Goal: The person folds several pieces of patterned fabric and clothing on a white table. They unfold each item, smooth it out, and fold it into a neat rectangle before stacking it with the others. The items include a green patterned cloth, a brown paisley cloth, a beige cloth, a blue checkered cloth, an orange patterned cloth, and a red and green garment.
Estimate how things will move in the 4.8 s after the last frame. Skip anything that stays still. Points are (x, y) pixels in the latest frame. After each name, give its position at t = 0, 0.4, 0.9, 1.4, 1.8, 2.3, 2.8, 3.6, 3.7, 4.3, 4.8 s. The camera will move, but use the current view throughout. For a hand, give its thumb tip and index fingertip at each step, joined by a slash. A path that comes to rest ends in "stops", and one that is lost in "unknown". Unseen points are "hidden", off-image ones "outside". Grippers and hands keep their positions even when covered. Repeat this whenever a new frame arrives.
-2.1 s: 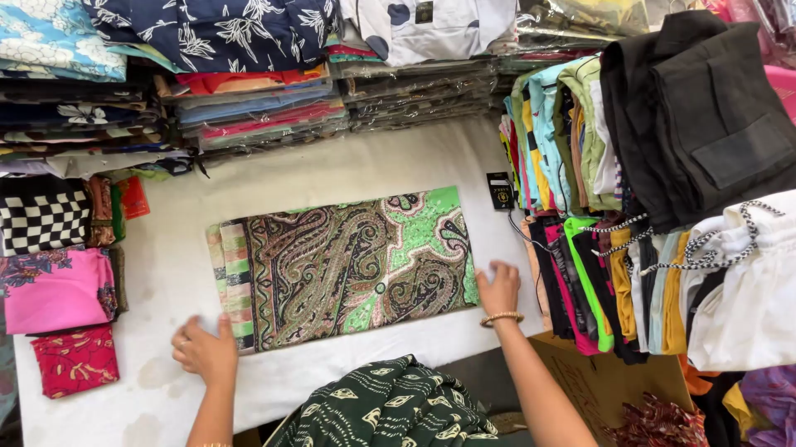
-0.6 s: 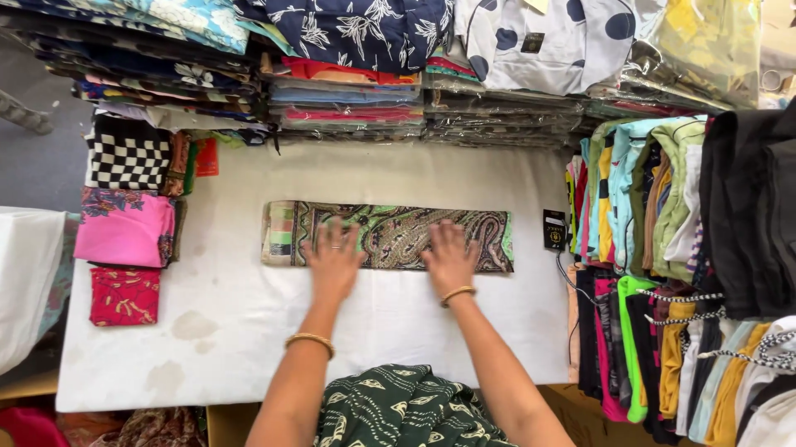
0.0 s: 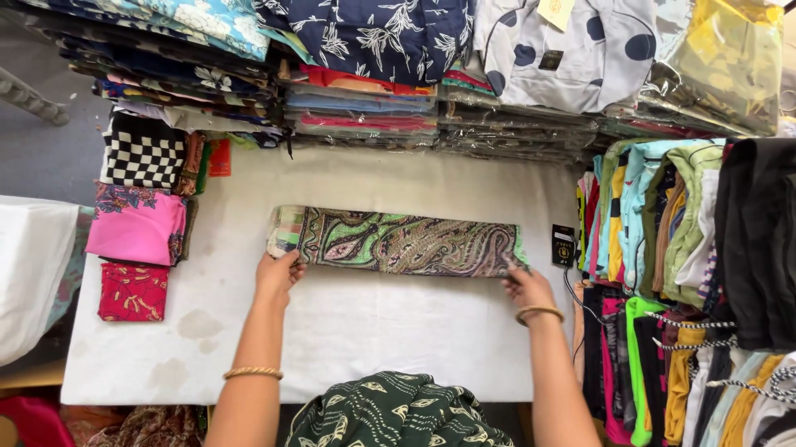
green paisley patterned cloth: (398, 242) (404, 244) (393, 232) (397, 234) (385, 230) (344, 222) (352, 220) (337, 219) (337, 223) (291, 216) (159, 197)
left hand: (294, 254)/(286, 249) (288, 216)/(277, 202) (370, 238)/(364, 211) (347, 247)/(341, 226) (348, 248)/(340, 227) (266, 236)/(287, 224) (313, 237)/(306, 210) (315, 242)/(315, 214) (314, 236)/(311, 206) (314, 231)/(304, 213) (171, 219)/(170, 201)
right hand: (514, 270)/(516, 270) (524, 229)/(521, 222) (433, 238)/(442, 212) (507, 248)/(528, 245) (482, 214)/(498, 203) (331, 223)/(342, 218) (422, 216)/(438, 208) (335, 218)/(341, 215) (363, 217)/(366, 212) (305, 247)/(312, 224) (327, 298)/(332, 255)

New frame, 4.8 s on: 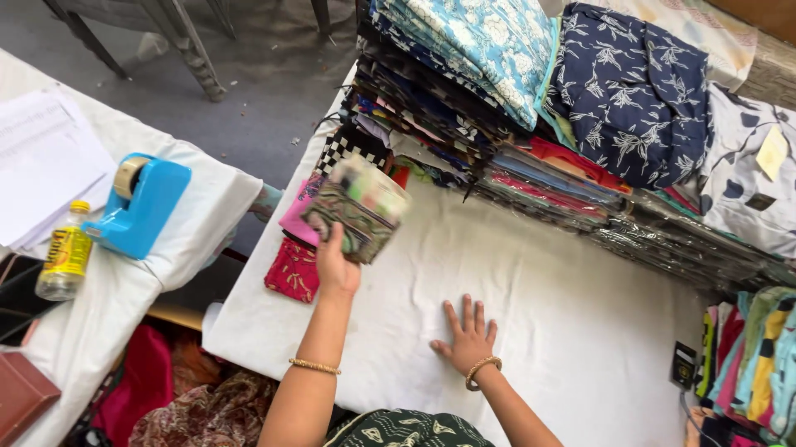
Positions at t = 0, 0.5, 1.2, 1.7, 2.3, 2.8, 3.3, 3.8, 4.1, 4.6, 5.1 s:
green paisley patterned cloth: (356, 207) (331, 211) (332, 216) stops
brown paisley cloth: (214, 417) (214, 417) (214, 417) (214, 417) (255, 424) (400, 285) (550, 307) (550, 294) (540, 289) (566, 368) (566, 348)
left hand: (342, 226)/(339, 209) (315, 221)/(309, 209) (358, 209)/(332, 188) (334, 219)/(312, 195) (243, 399)/(220, 401) (452, 332)/(469, 313) (488, 319)/(487, 293) (456, 261)/(457, 254) (470, 288)/(465, 293) (439, 290)/(441, 294) (380, 233)/(380, 223)

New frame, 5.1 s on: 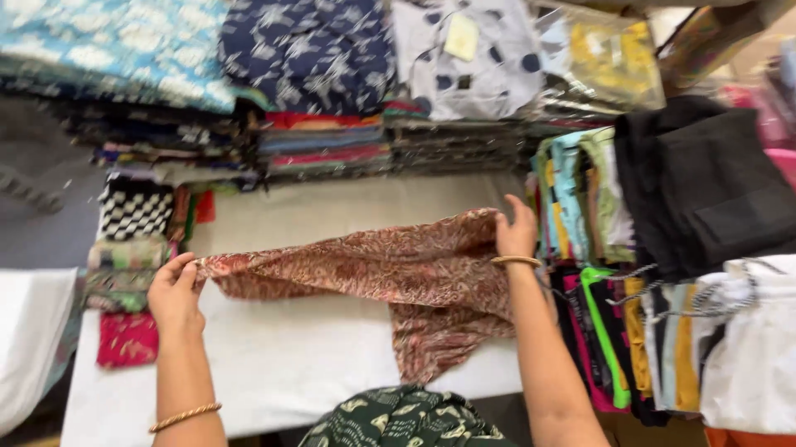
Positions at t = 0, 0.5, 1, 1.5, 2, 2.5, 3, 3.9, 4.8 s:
brown paisley cloth: (404, 276) (389, 278) (367, 276) (395, 243) (327, 260) (321, 242) (322, 238) (421, 283) (385, 261)
left hand: (192, 264)/(188, 256) (164, 284)/(163, 281) (394, 297)/(399, 262) (272, 230)/(285, 211) (126, 233)/(124, 232) (185, 241)/(182, 236) (162, 243)/(164, 235) (296, 308)/(304, 297) (156, 276)/(163, 268)
right hand: (504, 219)/(506, 197) (445, 300)/(442, 276) (411, 276)/(405, 269) (540, 216)/(533, 192) (509, 234)/(505, 225) (418, 287)/(416, 279) (422, 251)/(423, 247) (571, 234)/(563, 236) (537, 271)/(533, 274)

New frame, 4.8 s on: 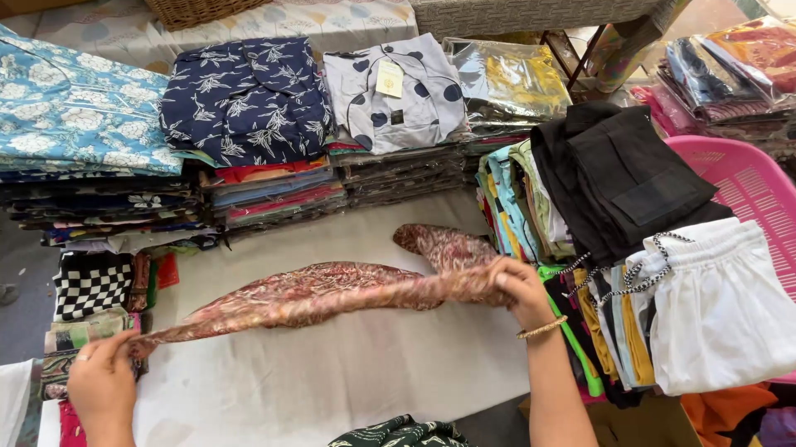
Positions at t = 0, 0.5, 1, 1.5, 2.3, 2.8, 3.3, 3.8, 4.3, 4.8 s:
brown paisley cloth: (348, 293) (328, 326) (366, 337) (360, 334) (378, 292) (339, 319) (333, 259) (345, 243) (345, 268) (361, 320)
left hand: (127, 348)/(133, 340) (132, 302)/(135, 283) (372, 298)/(367, 269) (380, 311)/(377, 277) (186, 342)/(187, 336) (73, 412)/(61, 394) (124, 245)/(114, 228) (140, 315)/(132, 319) (171, 362)/(174, 350) (203, 434)/(216, 428)
right hand: (500, 280)/(496, 283) (359, 423)/(355, 419) (391, 310)/(388, 302) (390, 307)/(389, 291) (563, 227)/(571, 229) (577, 209)/(581, 212) (512, 154)/(515, 156) (568, 243)/(569, 240) (527, 295)/(526, 295) (525, 348)/(525, 349)

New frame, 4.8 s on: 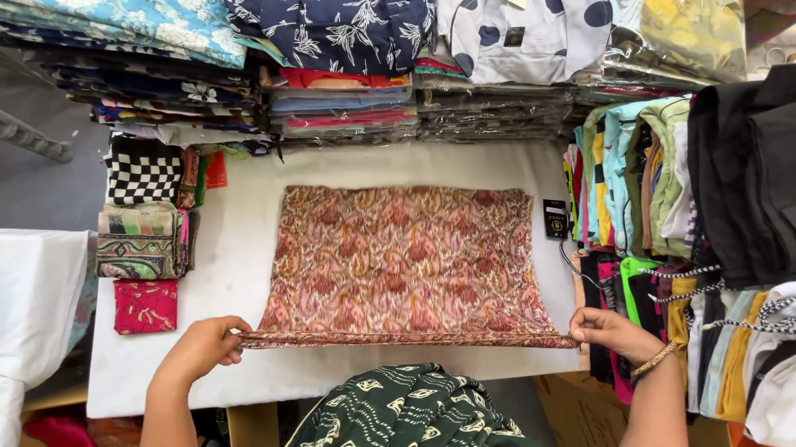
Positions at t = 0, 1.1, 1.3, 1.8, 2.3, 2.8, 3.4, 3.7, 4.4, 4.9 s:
brown paisley cloth: (404, 264) (408, 244) (403, 222) (396, 214) (393, 212) (399, 237) (406, 237) (401, 236) (405, 236) (396, 229)
left hand: (238, 338)/(250, 334) (287, 205)/(289, 196) (270, 194)/(273, 185) (380, 236)/(371, 211) (283, 260)/(255, 251) (272, 277)/(264, 274) (280, 228)/(283, 220) (361, 248)/(361, 228) (290, 224)/(296, 215) (270, 251)/(282, 246)
right hand: (573, 335)/(572, 335) (514, 203)/(521, 195) (525, 184)/(532, 176) (393, 238)/(394, 212) (525, 242)/(547, 234) (533, 270)/(538, 268) (532, 225)/(534, 219) (462, 243)/(455, 236) (508, 230)/(511, 218) (517, 252)/(505, 246)

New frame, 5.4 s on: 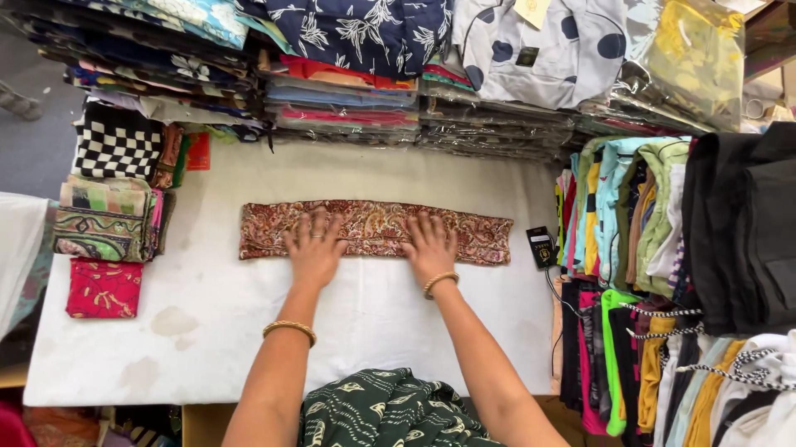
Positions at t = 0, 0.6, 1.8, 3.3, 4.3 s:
brown paisley cloth: (374, 231) (380, 236) (335, 224) (335, 258) (279, 284)
left hand: (348, 241)/(344, 214) (288, 241)/(268, 216) (311, 253)/(311, 225) (310, 260)/(310, 253) (266, 285)/(270, 272)
right hand: (406, 243)/(414, 217) (491, 246)/(507, 245) (391, 226)/(401, 226) (351, 262)/(354, 253) (339, 322)/(330, 284)

